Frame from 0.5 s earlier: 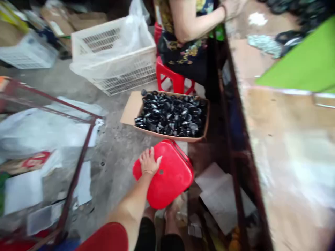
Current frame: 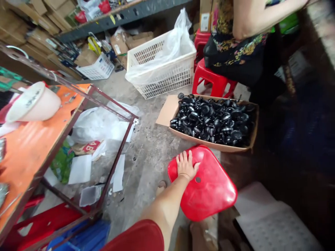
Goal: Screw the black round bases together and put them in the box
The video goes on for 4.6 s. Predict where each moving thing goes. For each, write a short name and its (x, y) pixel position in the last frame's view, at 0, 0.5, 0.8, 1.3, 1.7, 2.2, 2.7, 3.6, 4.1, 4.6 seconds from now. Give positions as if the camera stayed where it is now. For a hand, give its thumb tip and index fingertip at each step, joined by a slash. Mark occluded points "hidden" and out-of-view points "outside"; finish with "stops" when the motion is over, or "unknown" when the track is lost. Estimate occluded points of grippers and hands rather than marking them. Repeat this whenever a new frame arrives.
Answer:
red plastic stool: (202, 182) (180, 180) (119, 162) (107, 148) (105, 144) (105, 142) (110, 143) (107, 142) stops
cardboard box of black round bases: (212, 123) (212, 123) (212, 123) (212, 123) (206, 120) (199, 117) (199, 119) (192, 142) (194, 141) (197, 140)
left hand: (197, 163)/(189, 151) (160, 169)/(156, 162) (119, 171)/(110, 166) (124, 147)/(118, 140) (120, 144)/(116, 139) stops

